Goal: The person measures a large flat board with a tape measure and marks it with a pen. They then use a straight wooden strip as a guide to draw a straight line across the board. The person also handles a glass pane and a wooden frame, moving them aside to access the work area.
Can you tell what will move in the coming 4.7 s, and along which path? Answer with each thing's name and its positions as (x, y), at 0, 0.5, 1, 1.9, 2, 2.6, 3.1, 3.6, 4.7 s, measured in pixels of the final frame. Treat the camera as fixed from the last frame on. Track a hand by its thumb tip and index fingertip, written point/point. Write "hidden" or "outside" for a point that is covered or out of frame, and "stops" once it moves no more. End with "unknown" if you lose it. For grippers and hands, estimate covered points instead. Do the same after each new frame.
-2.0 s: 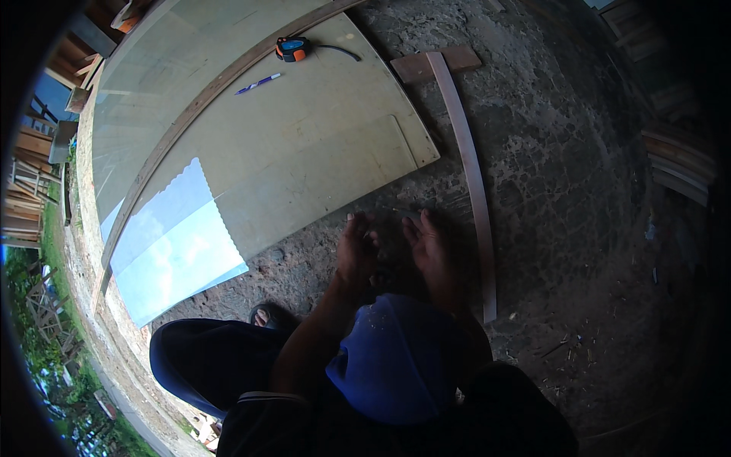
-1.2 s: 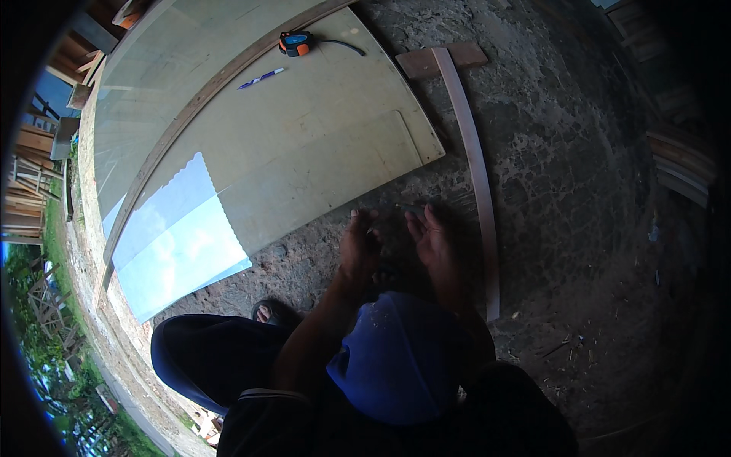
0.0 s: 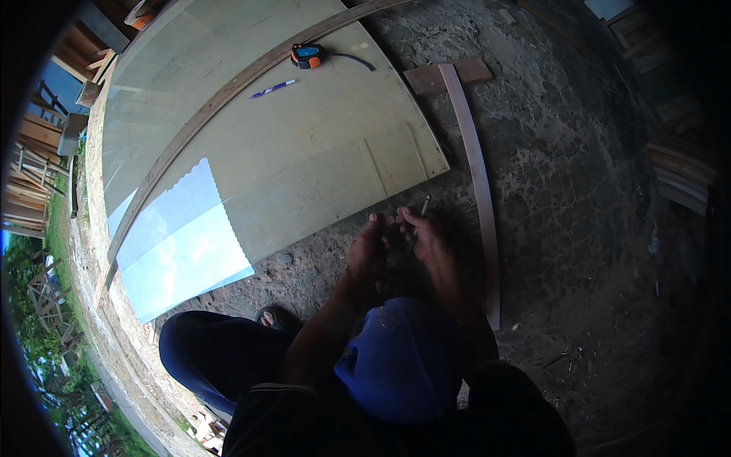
slim metal glass cutter: (419, 222) (442, 218) (468, 207) (407, 155) (431, 155) hidden hidden hidden (424, 151)
small clear glass offcut: (402, 200) (416, 204) (436, 202) (378, 159) (398, 146) hidden hidden hidden hidden
left hand: (373, 215)/(386, 219) (373, 212)/(384, 215) (423, 237)/(429, 250) (244, 273)/(256, 236) (250, 321)/(262, 278) (253, 311)/(269, 290) (250, 318)/(267, 297) (245, 322)/(260, 305) (232, 354)/(240, 318)
right hand: (405, 209)/(399, 211) (429, 208)/(424, 209) (456, 193)/(451, 194) (405, 133)/(400, 139) (419, 136)/(412, 143) unknown

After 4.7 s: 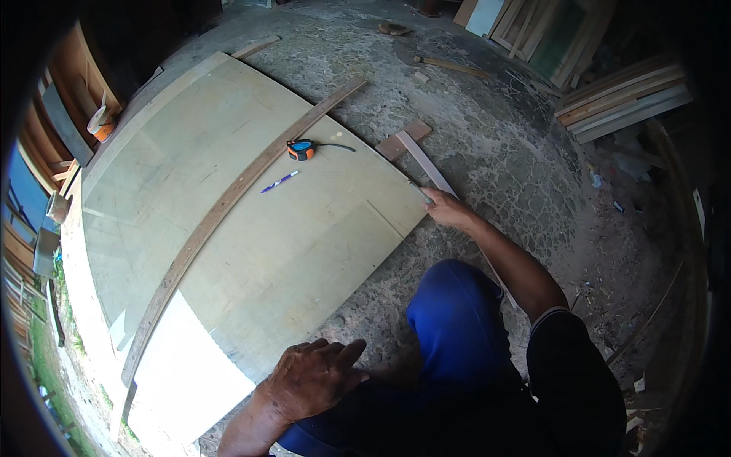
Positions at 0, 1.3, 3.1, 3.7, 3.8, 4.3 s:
slim metal glass cutter: (423, 192) (323, 178) (323, 178) (323, 178) (323, 178) hidden
long clear glass pane: (295, 297) (271, 325) (324, 273) hidden hidden hidden
left hand: (367, 378)/(360, 345) (254, 395)/(264, 386) (167, 394)/(154, 381) unknown
right hand: (423, 203)/(417, 188) (350, 242)/(344, 233) (412, 181)/(410, 196) unknown

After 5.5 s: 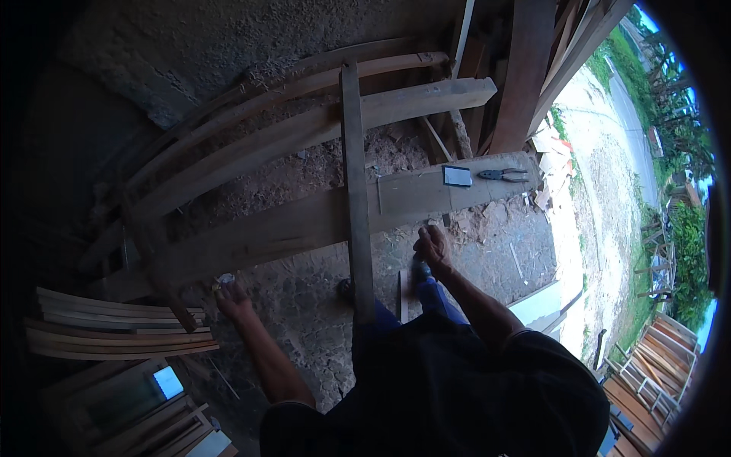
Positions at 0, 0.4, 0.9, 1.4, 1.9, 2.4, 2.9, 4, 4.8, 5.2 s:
long clear glass pane: (331, 263) (368, 270) (411, 286) (409, 262) (421, 259) stops
pliers with red-black handles: (501, 175) (501, 175) (501, 175) (493, 174) (456, 278) (444, 280) stops
left hand: (214, 283)/(219, 276) (289, 299)/(285, 292) (402, 275)/(413, 273) (401, 252)/(407, 245) (410, 249)/(419, 243) (415, 248)/(424, 243) stops
right hand: (427, 228)/(425, 234) (420, 225)/(415, 229) (508, 182)/(504, 159) (511, 184)/(501, 170) (461, 289)/(457, 282) (453, 294)/(450, 278) (454, 292)/(451, 275) (456, 294)/(449, 276) (454, 295)/(447, 276) (451, 294)/(445, 283)

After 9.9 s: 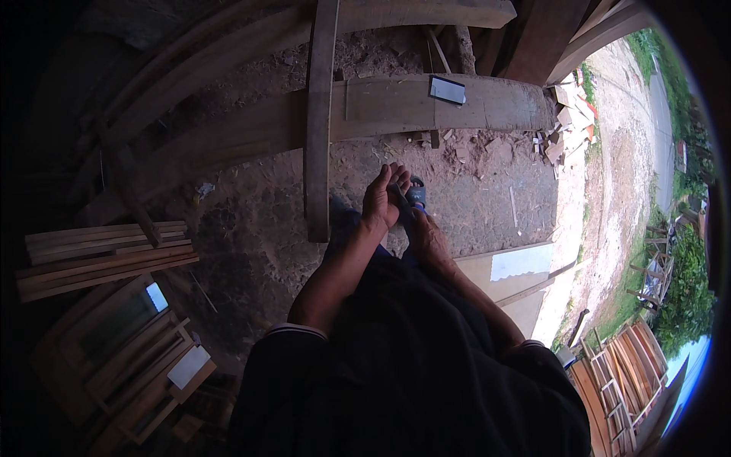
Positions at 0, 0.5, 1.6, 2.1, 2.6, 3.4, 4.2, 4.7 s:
long clear glass pane: (391, 179) (392, 180) (391, 179) (391, 178) (399, 193) hidden (413, 149) (411, 146)
pliers with red-black handles: (408, 209) (408, 209) (414, 204) (417, 201) (438, 197) (510, 191) (471, 97) (460, 92)
left hand: (384, 166)/(395, 166) (384, 166)/(395, 165) (386, 165)/(396, 165) (385, 165)/(395, 164) (393, 178)/(405, 181) (460, 5)/outside (388, 148)/(402, 142) (387, 145)/(394, 135)
right hand: (417, 228)/(415, 209) (416, 226)/(415, 212) (420, 223)/(421, 209) (423, 219)/(423, 204) (441, 215)/(442, 210) (504, 207)/(502, 207) (477, 115)/(468, 112) (470, 109)/(460, 103)

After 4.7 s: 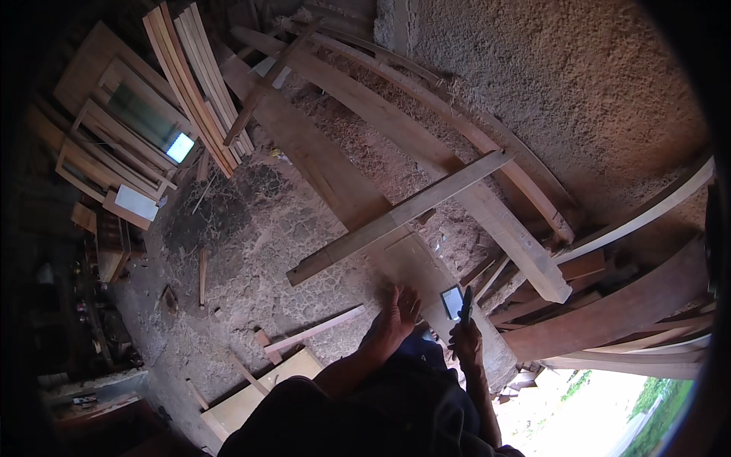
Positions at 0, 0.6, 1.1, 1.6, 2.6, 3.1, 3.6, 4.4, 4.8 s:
long clear glass pane: (402, 304) (425, 273) (445, 269) (454, 252) stops
pliers with red-black handles: (466, 311) (493, 281) (488, 266) (484, 258) (484, 253) (484, 254) (483, 255) (485, 260) (484, 251)
left hand: (391, 288)/(403, 287) (412, 264)/(420, 264) (432, 258)/(442, 256) (441, 243)/(449, 239) stops
right hand: (457, 326)/(459, 316) (491, 297)/(491, 296) (494, 278)/(490, 266) (491, 267)/(483, 254) (491, 260)/(480, 247) (492, 261)/(481, 249) (491, 261)/(482, 251) (493, 267)/(484, 256) (490, 258)/(482, 248)

